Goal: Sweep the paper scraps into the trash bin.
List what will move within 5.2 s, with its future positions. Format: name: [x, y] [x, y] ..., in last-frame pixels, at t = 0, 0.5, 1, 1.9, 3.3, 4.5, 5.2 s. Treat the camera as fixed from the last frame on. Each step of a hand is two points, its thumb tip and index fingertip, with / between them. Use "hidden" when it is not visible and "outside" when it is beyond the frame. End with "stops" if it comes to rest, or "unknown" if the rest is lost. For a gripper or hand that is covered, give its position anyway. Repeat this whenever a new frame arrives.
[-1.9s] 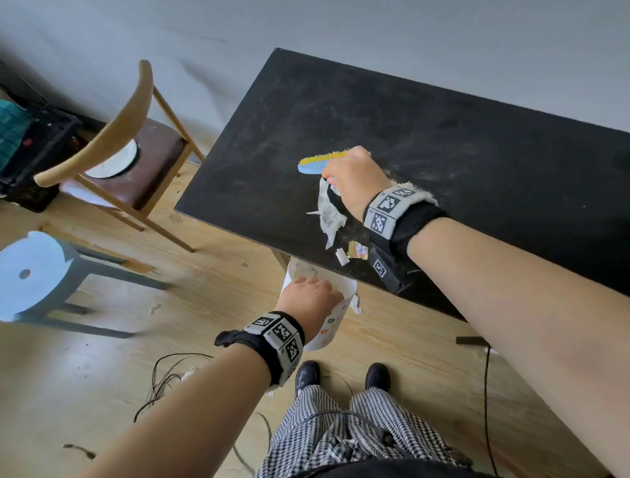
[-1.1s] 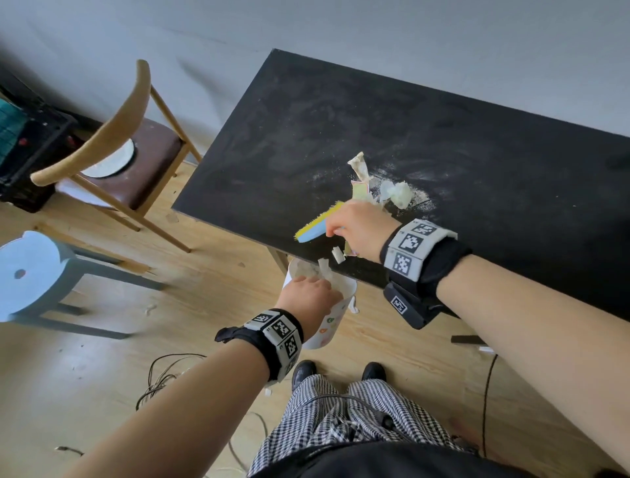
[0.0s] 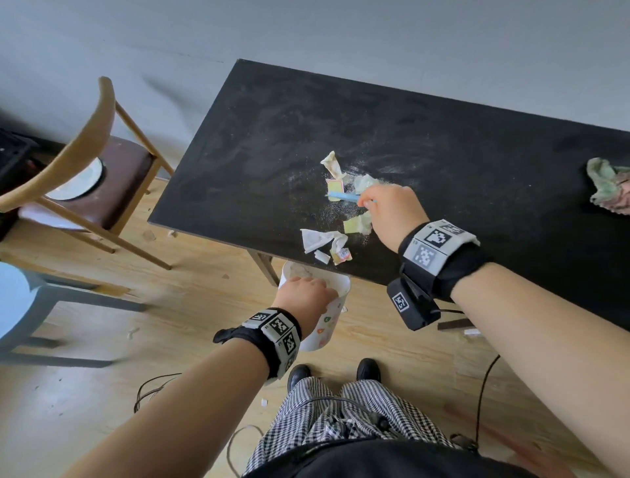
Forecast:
small blue brush with yellow bristles: [345, 197] [373, 210] [376, 237] [303, 236] [287, 255] [406, 172] [382, 180]
small white patterned trash bin: [317, 302] [316, 304] [319, 305] [299, 299] [293, 303] [326, 304] [333, 300]
triangular white paper scrap: [315, 239] [315, 239] [315, 239] [279, 241] hidden hidden hidden
yellow and white paper scrap: [357, 225] [357, 225] [349, 249] [285, 271] [260, 278] hidden hidden
left hand: [323, 300]/[336, 287] [322, 304]/[336, 292] [324, 303]/[336, 293] [303, 302]/[317, 291] [298, 302]/[314, 286] [333, 312]/[344, 300] [340, 301]/[350, 286]
right hand: [371, 196]/[359, 201] [390, 212]/[382, 207] [382, 209]/[380, 213] [319, 242]/[312, 239] [314, 243]/[306, 248] [421, 192]/[415, 188] [401, 186]/[393, 184]

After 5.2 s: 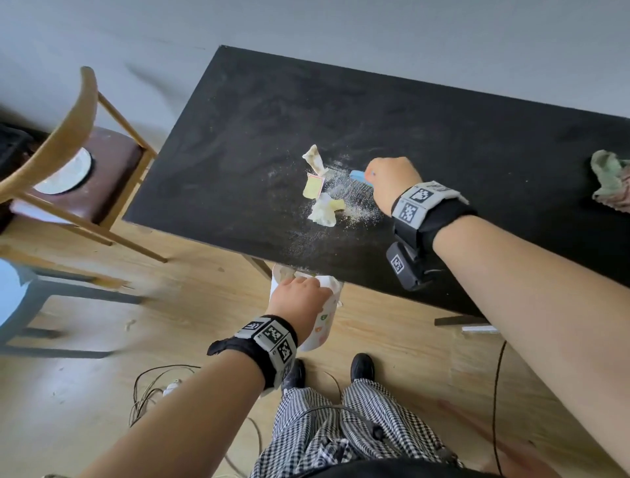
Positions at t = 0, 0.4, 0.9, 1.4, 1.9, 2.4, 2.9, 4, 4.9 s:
small blue brush with yellow bristles: [360, 177] [372, 177] [369, 200] [345, 247] [311, 202] [299, 224] [285, 247] [313, 140] [320, 154]
small white patterned trash bin: [309, 304] [308, 304] [304, 306] [293, 308] [282, 306] [282, 306] [282, 306] [290, 294] [286, 297]
twisted beige paper scrap: [314, 159] [314, 159] [314, 159] [314, 159] [314, 159] [314, 159] [314, 159] [313, 160] [294, 244]
crumpled pale green paper scrap: [324, 210] [324, 210] [324, 210] [324, 210] [324, 210] [245, 270] hidden hidden hidden
left hand: [316, 305]/[328, 289] [317, 305]/[329, 288] [310, 306]/[323, 296] [299, 313]/[314, 301] [285, 304]/[301, 297] [287, 303]/[304, 291] [283, 305]/[303, 291] [298, 296]/[309, 283] [290, 298]/[306, 286]
right hand: [381, 184]/[374, 181] [386, 176]/[382, 175] [377, 200]/[381, 198] [348, 224]/[355, 220] [325, 197]/[325, 196] [314, 216]/[311, 216] [295, 242]/[293, 242] [331, 145]/[325, 143] [332, 147]/[331, 150]

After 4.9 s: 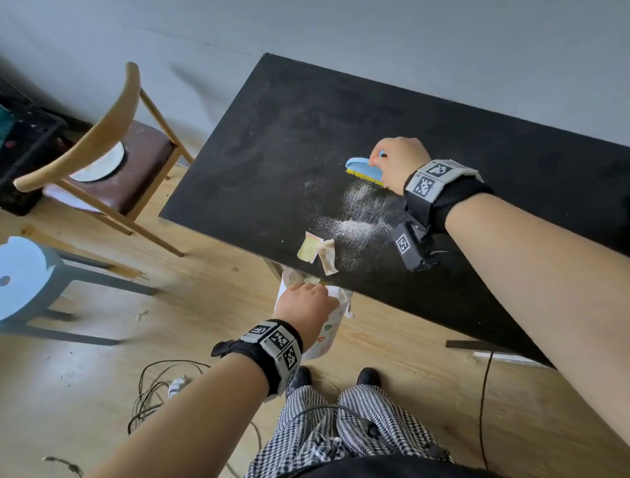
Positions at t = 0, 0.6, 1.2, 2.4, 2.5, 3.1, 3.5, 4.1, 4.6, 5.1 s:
small blue brush with yellow bristles: [365, 171] [359, 219] [351, 228] [317, 237] [310, 256] [315, 265] [294, 267] [317, 249] [334, 243] [373, 178]
small white patterned trash bin: [315, 309] [312, 312] [310, 314] [306, 313] [307, 314] [303, 314] [299, 314] [297, 314] [298, 315] [302, 310]
twisted beige paper scrap: [327, 256] [327, 256] [327, 256] [333, 277] [332, 278] hidden hidden hidden hidden hidden
square yellow paper scrap: [310, 247] [310, 247] [310, 247] [317, 274] [317, 274] [311, 280] hidden hidden hidden hidden
left hand: [319, 310]/[335, 299] [318, 311]/[333, 301] [317, 312]/[332, 302] [310, 314]/[326, 302] [311, 315]/[328, 302] [304, 323]/[320, 312] [301, 321]/[319, 310] [297, 320]/[315, 310] [299, 320]/[317, 310] [304, 314]/[320, 302]
right hand: [379, 165]/[375, 167] [369, 209]/[367, 213] [368, 206]/[364, 212] [336, 229]/[328, 233] [330, 241]/[321, 247] [330, 247]/[327, 248] [305, 262]/[307, 263] [332, 241]/[330, 243] [350, 246]/[348, 243] [391, 198]/[386, 191]

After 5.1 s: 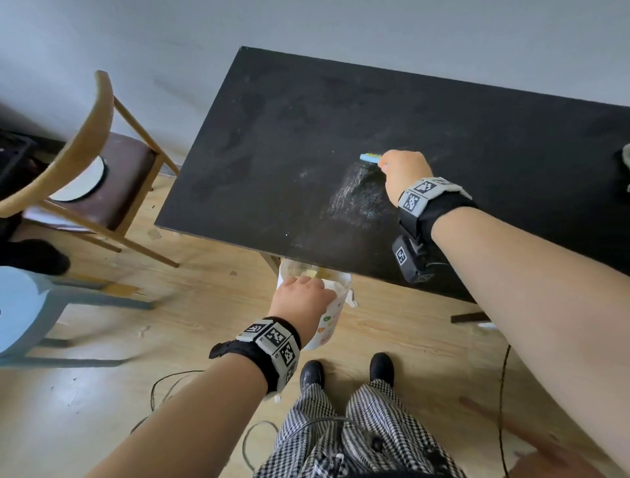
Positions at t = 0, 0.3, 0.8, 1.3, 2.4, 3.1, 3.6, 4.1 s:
small blue brush with yellow bristles: [372, 159] [334, 227] [317, 254] [301, 226] [359, 252] [466, 313] [499, 288] outside
small white patterned trash bin: [316, 301] [318, 299] [316, 302] [300, 301] [333, 316] [426, 345] [440, 350] [559, 257]
left hand: [318, 305]/[332, 291] [324, 301]/[337, 284] [320, 303]/[334, 289] [302, 309]/[318, 296] [333, 325]/[351, 315] [429, 351]/[438, 350] [454, 359]/[460, 345] [578, 262]/[586, 249]
right hand: [393, 176]/[385, 171] [349, 212]/[343, 220] [328, 241]/[326, 247] [320, 215]/[312, 220] [372, 266]/[365, 261] [483, 307]/[469, 310] [522, 274]/[501, 277] outside

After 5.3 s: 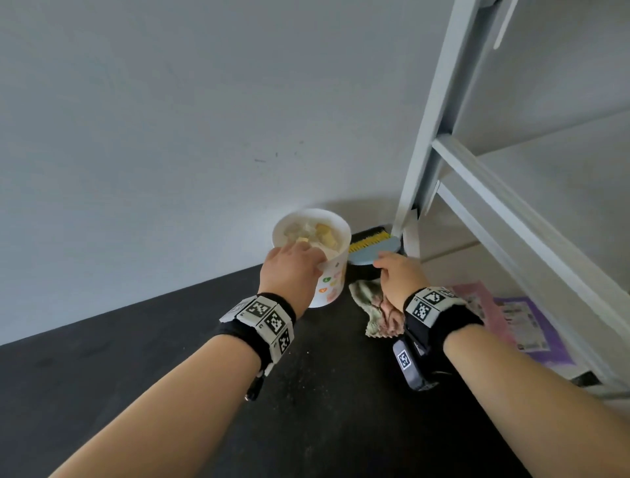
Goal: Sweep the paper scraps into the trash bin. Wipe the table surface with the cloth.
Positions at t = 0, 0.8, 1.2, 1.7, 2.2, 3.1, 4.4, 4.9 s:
small blue brush with yellow bristles: [373, 247] [378, 244] [378, 244] [373, 247] [340, 279] [295, 313] [295, 313] [347, 288]
small white patterned trash bin: [314, 256] [321, 247] [311, 249] [288, 257] [266, 264] [274, 261] [314, 258] [303, 261]
green and pink cloth: [379, 309] [375, 294] [351, 307] [340, 325] [340, 325] [331, 312] [378, 306] [366, 366]
left hand: [319, 259]/[325, 254] [332, 263]/[333, 263] [322, 266]/[323, 264] [297, 282]/[297, 279] [277, 281]/[276, 280] [283, 280]/[284, 278] [329, 274]/[328, 273] [319, 276]/[318, 273]
right hand: [383, 268]/[371, 260] [363, 315]/[363, 296] [354, 327]/[338, 312] [382, 284]/[384, 270] [361, 291]/[365, 298] [344, 319]/[333, 301] [389, 319]/[375, 305] [343, 325]/[344, 309]

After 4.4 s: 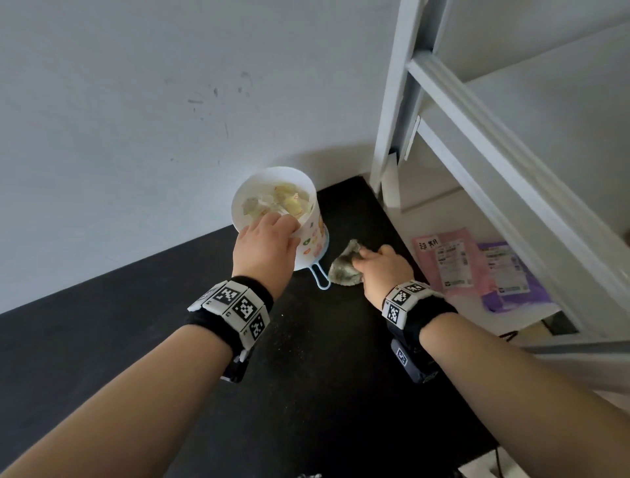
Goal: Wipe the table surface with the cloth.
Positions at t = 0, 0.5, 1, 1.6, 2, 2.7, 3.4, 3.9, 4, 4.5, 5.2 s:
small blue brush with yellow bristles: [319, 251] [316, 247] [297, 297] [314, 301] [271, 280] [244, 286] [235, 281] [247, 326] [248, 328] [264, 263] [293, 230]
small white patterned trash bin: [280, 217] [265, 221] [299, 206] [350, 180] stops
green and pink cloth: [351, 264] [335, 329] [335, 329] [353, 310] [386, 252] [296, 262] [277, 210] [260, 262] [262, 266] [315, 261] [336, 261]
left hand: [294, 234]/[293, 233] [281, 238]/[280, 235] [314, 219]/[313, 217] [364, 195]/[368, 184] [341, 291]/[339, 270] [275, 310]/[291, 293] [248, 296]/[216, 258] [222, 288]/[227, 274] [224, 288]/[233, 281] [238, 228]/[252, 225] [314, 272]/[304, 234]
right hand: [365, 276]/[352, 262] [315, 286]/[317, 269] [323, 320]/[317, 307] [362, 318]/[340, 281] [383, 266]/[399, 232] [306, 272]/[304, 255] [278, 227]/[284, 211] [273, 277]/[258, 263] [279, 280]/[263, 266] [329, 276]/[317, 261] [348, 275]/[335, 264]

